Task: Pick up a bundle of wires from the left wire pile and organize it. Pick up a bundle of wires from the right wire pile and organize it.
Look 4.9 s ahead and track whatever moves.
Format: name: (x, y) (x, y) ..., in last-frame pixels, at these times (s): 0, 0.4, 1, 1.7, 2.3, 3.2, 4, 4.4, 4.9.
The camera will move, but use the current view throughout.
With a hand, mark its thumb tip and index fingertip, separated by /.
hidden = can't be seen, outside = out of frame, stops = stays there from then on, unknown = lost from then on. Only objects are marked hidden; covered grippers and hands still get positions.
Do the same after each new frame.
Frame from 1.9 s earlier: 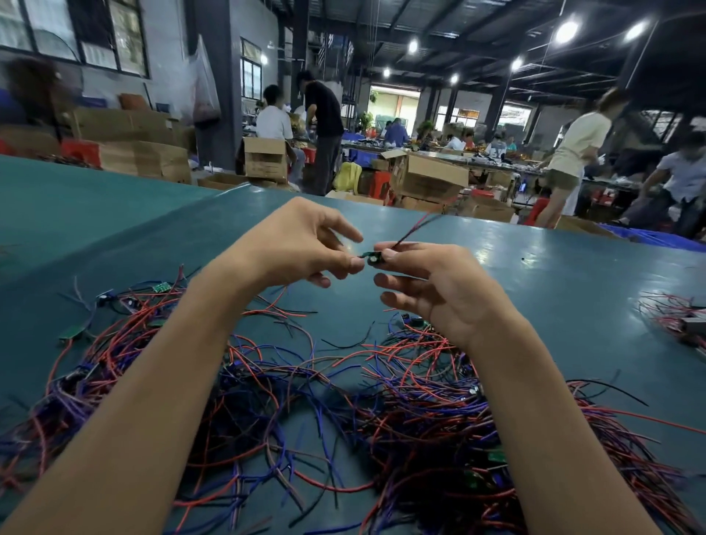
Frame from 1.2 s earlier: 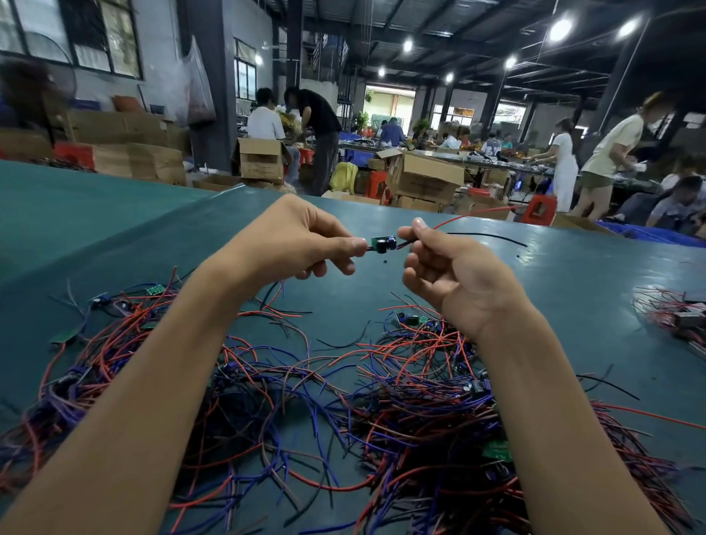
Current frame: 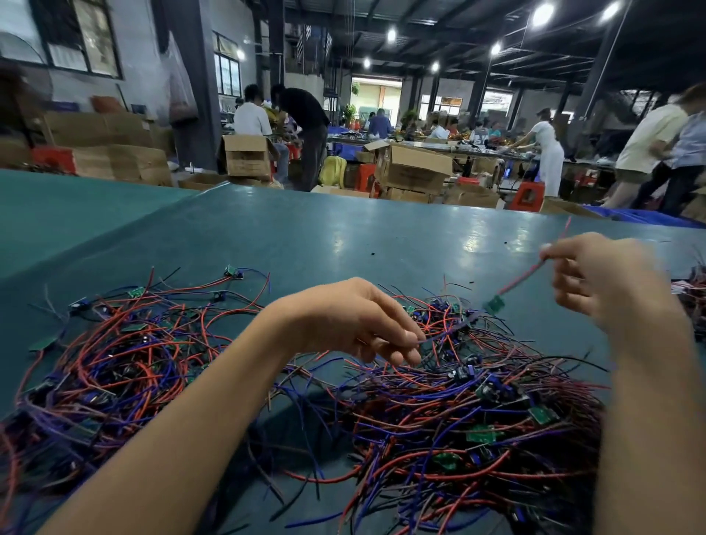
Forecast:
small green circuit board with wires: (494, 306) (492, 367) (480, 367) (480, 367) (480, 367) hidden hidden hidden hidden
small green circuit board with wires: hidden hidden hidden (205, 301) (240, 284) (306, 231) (344, 252) (346, 264) (351, 276)
left hand: (407, 342)/(417, 342) (401, 396)/(407, 399) (225, 310)/(221, 298) (248, 278)/(232, 291) (299, 234)/(284, 249) (306, 242)/(303, 239) (349, 248)/(348, 260) (360, 251)/(352, 273) (364, 263)/(357, 285)
right hand: (538, 252)/(546, 253) (582, 325)/(593, 322) (487, 160)/(483, 176) (299, 297)/(298, 304) (247, 293)/(245, 277) (349, 238)/(344, 254) (343, 234)/(339, 238) (349, 234)/(347, 242) (365, 219)/(377, 240)

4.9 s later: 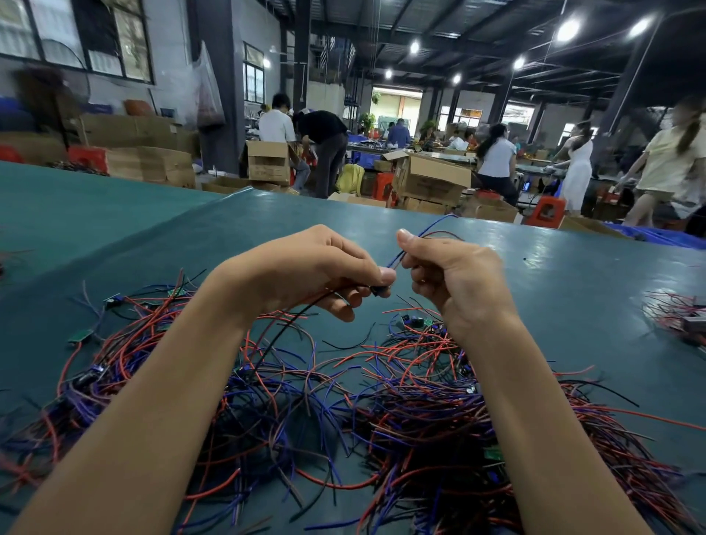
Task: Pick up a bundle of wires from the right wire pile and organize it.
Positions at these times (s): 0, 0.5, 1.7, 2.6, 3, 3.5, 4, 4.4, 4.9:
small green circuit board with wires: (379, 289) (384, 311) (370, 234) (297, 219) (307, 224) (341, 226) (357, 241) (378, 251) (437, 278)
left hand: (394, 278)/(384, 298) (395, 308)/(388, 321) (372, 222)/(379, 243) (298, 204)/(302, 213) (308, 215)/(318, 224) (337, 231)/(364, 237) (349, 241)/(381, 239) (376, 261)/(373, 250) (425, 288)/(430, 280)
right hand: (395, 235)/(406, 255) (451, 235)/(454, 250) (347, 252)/(333, 268) (320, 292)/(311, 308) (388, 229)/(383, 285) (395, 249)/(392, 277) (388, 227)/(376, 236) (428, 224)/(417, 223) (536, 218)/(527, 219)

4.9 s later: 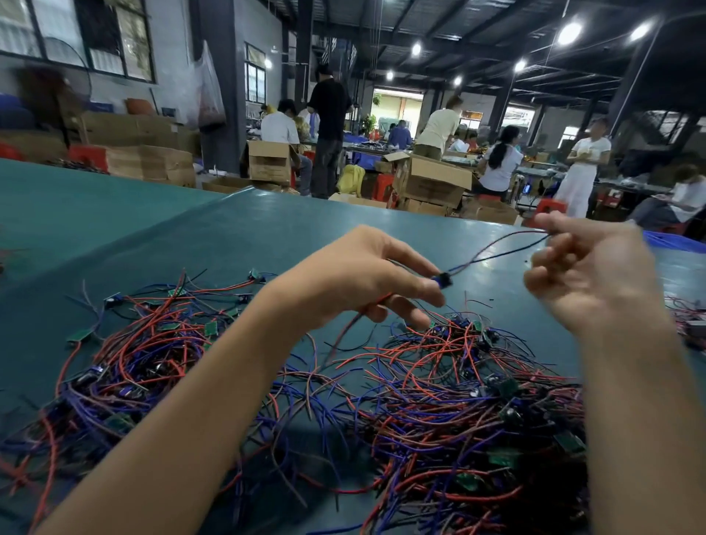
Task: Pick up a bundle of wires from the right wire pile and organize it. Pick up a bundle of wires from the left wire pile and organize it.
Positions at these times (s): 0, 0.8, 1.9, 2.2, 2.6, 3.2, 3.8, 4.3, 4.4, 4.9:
small green circuit board with wires: hidden hidden hidden hidden (251, 346) (345, 396) (352, 429) (357, 415) (356, 412) (339, 401)
left hand: (431, 290)/(435, 282) (379, 335)/(378, 326) (201, 353)/(197, 349) (262, 363)/(274, 341) (281, 334)/(271, 330) (362, 413)/(353, 397) (360, 431)/(364, 422) (362, 437)/(362, 434) (357, 428)/(361, 429) (344, 409)/(354, 412)
right hand: (543, 220)/(533, 221) (490, 234)/(488, 239) (341, 408)/(342, 400) (342, 408)/(343, 402) (350, 397)/(349, 379) (376, 381)/(356, 387) (346, 391)/(347, 416) (384, 328)/(408, 366) (382, 326)/(411, 361) (412, 274)/(416, 283)

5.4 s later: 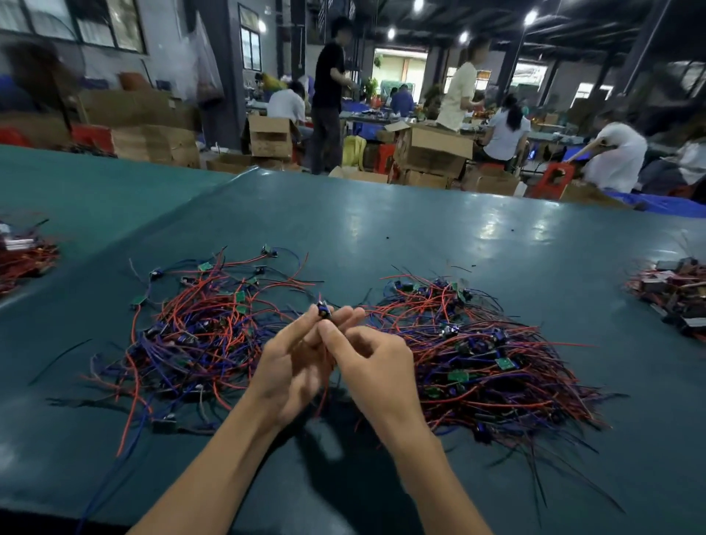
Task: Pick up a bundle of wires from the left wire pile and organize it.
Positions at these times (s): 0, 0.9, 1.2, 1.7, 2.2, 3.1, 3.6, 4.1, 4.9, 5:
small green circuit board with wires: (324, 311) (313, 318) (299, 313) (282, 307) (347, 328) (487, 335) hidden hidden hidden hidden
small green circuit board with wires: hidden hidden hidden hidden hidden hidden hidden (238, 317) (259, 255) (269, 262)
left hand: (319, 308)/(355, 314) (310, 313)/(319, 316) (299, 313)/(322, 299) (288, 308)/(322, 296) (350, 337)/(348, 309) (504, 335)/(499, 322) (339, 269)/(336, 253) (228, 320)/(222, 317) (263, 223)/(287, 227) (267, 212)/(294, 215)
right hand: (322, 328)/(329, 360) (357, 377)/(373, 436) (338, 402)/(367, 439) (360, 404)/(360, 402) (356, 406)/(356, 411) unknown

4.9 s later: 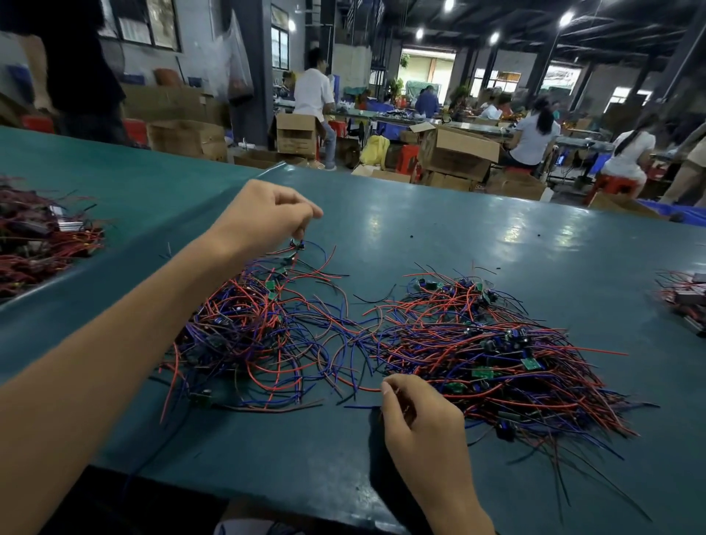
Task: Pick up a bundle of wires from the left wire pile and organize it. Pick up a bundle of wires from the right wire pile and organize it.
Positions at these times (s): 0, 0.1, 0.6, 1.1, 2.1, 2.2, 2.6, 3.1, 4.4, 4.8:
small green circuit board with wires: (296, 243) (306, 249) (368, 313) (370, 331) (343, 376) (345, 375) (346, 375) (375, 347) (344, 313) (338, 305)
left hand: (301, 213)/(324, 217) (307, 202)/(332, 206) (350, 243)/(377, 244) (356, 312)/(382, 322) (365, 312)/(361, 331) (365, 305)/(358, 320) (359, 295)/(350, 300) (376, 282)/(364, 320) (346, 308)/(341, 298) (339, 299)/(326, 292)
right hand: (385, 388)/(381, 388) (393, 375)/(390, 365) (355, 316)/(358, 304) (371, 313)/(356, 324) (345, 357)/(332, 375) (348, 356)/(334, 373) (349, 356)/(333, 373) (372, 333)/(355, 343) (357, 363)/(345, 387) (357, 378)/(346, 403)

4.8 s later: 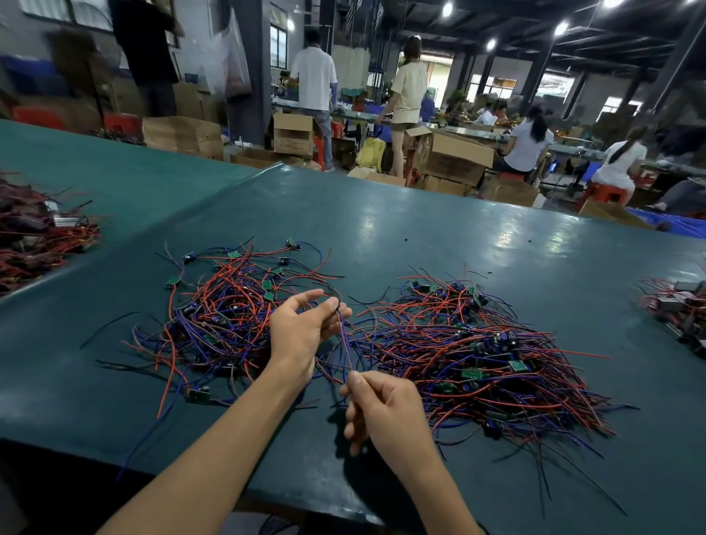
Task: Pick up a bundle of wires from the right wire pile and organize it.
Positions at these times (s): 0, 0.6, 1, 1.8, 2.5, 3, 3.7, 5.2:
small green circuit board with wires: (334, 306) (317, 285) (299, 285) (313, 289) (452, 278) (507, 337) stops
small green circuit board with wires: hidden hidden hidden hidden hidden hidden (263, 273) (358, 228)
left hand: (335, 300)/(322, 292) (317, 290)/(334, 278) (304, 295)/(328, 277) (310, 290)/(333, 295) (444, 290)/(446, 284) (499, 331)/(486, 326) (245, 280)/(251, 280) (354, 225)/(364, 223)
right hand: (351, 377)/(340, 401) (369, 371)/(363, 407) (384, 366)/(377, 406) (381, 370)/(372, 409) (377, 369)/(367, 408) (379, 395)/(376, 425) (371, 371)/(361, 409) (374, 371)/(357, 391)

